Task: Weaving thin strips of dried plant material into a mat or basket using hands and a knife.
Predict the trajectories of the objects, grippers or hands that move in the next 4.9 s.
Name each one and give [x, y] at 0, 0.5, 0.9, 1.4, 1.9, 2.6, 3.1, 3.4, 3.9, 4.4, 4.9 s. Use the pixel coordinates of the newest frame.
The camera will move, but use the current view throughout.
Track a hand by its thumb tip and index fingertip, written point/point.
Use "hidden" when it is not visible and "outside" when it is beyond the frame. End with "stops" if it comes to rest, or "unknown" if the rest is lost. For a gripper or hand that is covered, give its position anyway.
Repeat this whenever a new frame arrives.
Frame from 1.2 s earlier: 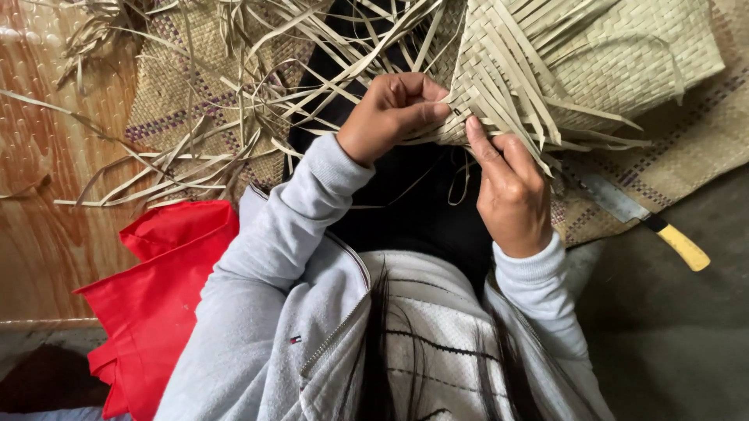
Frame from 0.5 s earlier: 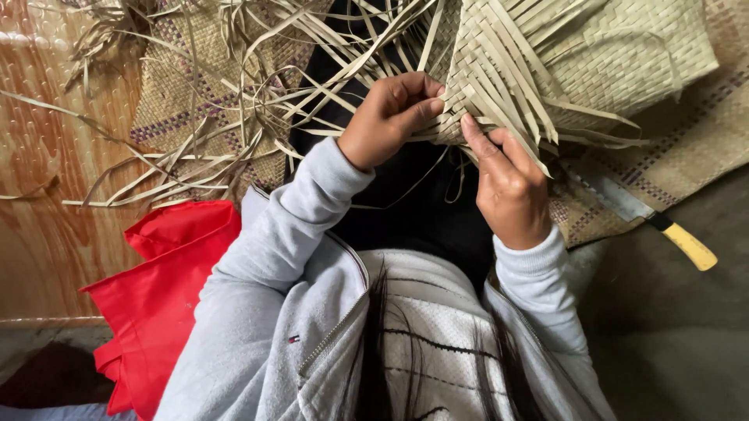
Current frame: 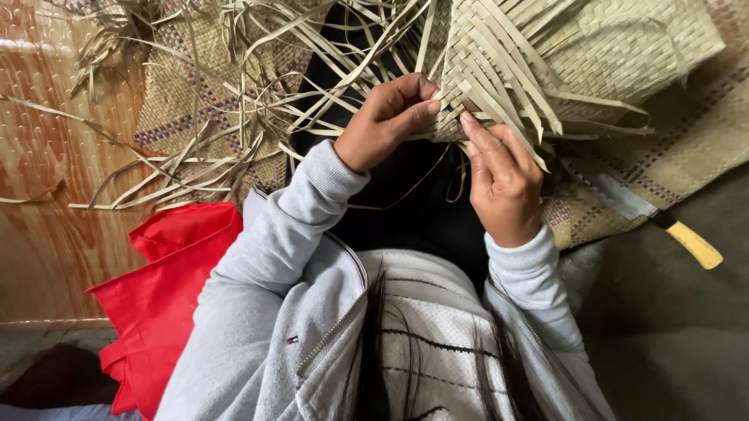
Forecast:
yellow-handled knife: [652, 213] [652, 213] [652, 213] [652, 213] [652, 213] [652, 213] [715, 204] [683, 214] outside [622, 144] [625, 144]
partly woven straw basket: [552, 61] [546, 55] [568, 54] outside outside [585, 31] [548, 31] [541, 28] [534, 41] stops
left hand: [436, 108]/[439, 109] [443, 112]/[444, 116] [457, 110]/[455, 111] [407, 195]/[395, 211] [498, 182]/[517, 173] [505, 161]/[515, 147] [501, 131]/[501, 124] [511, 143]/[514, 136] [521, 155]/[521, 149] [528, 165]/[516, 156] [515, 168]/[504, 163]
right hand: [474, 142]/[463, 115] [482, 136]/[470, 122] [502, 120]/[498, 106] [416, 82]/[416, 78] [498, 192]/[496, 173] [634, 244]/[629, 236] [649, 201]/[681, 199] [639, 222]/[645, 220] [687, 212]/[684, 202] [535, 170]/[531, 174] [523, 179]/[533, 193]

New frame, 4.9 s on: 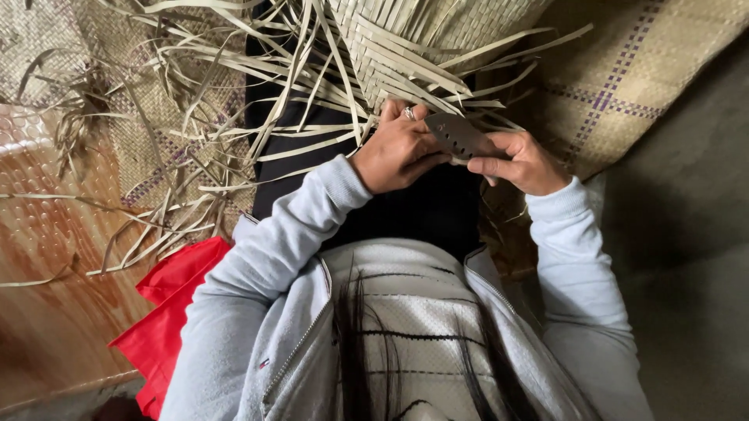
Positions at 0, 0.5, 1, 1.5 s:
yellow-handled knife: [477, 146] [454, 183] [612, 108] [618, 135]
partly woven straw basket: [424, 41] [426, 44] [440, 30] [432, 38]
left hand: [450, 161]/[441, 156] [444, 155]/[445, 151] [443, 149]/[434, 154] [361, 124]/[365, 125]
right hand: [466, 166]/[482, 176] [456, 195]/[465, 192] [609, 99]/[592, 127] [629, 125]/[629, 128]

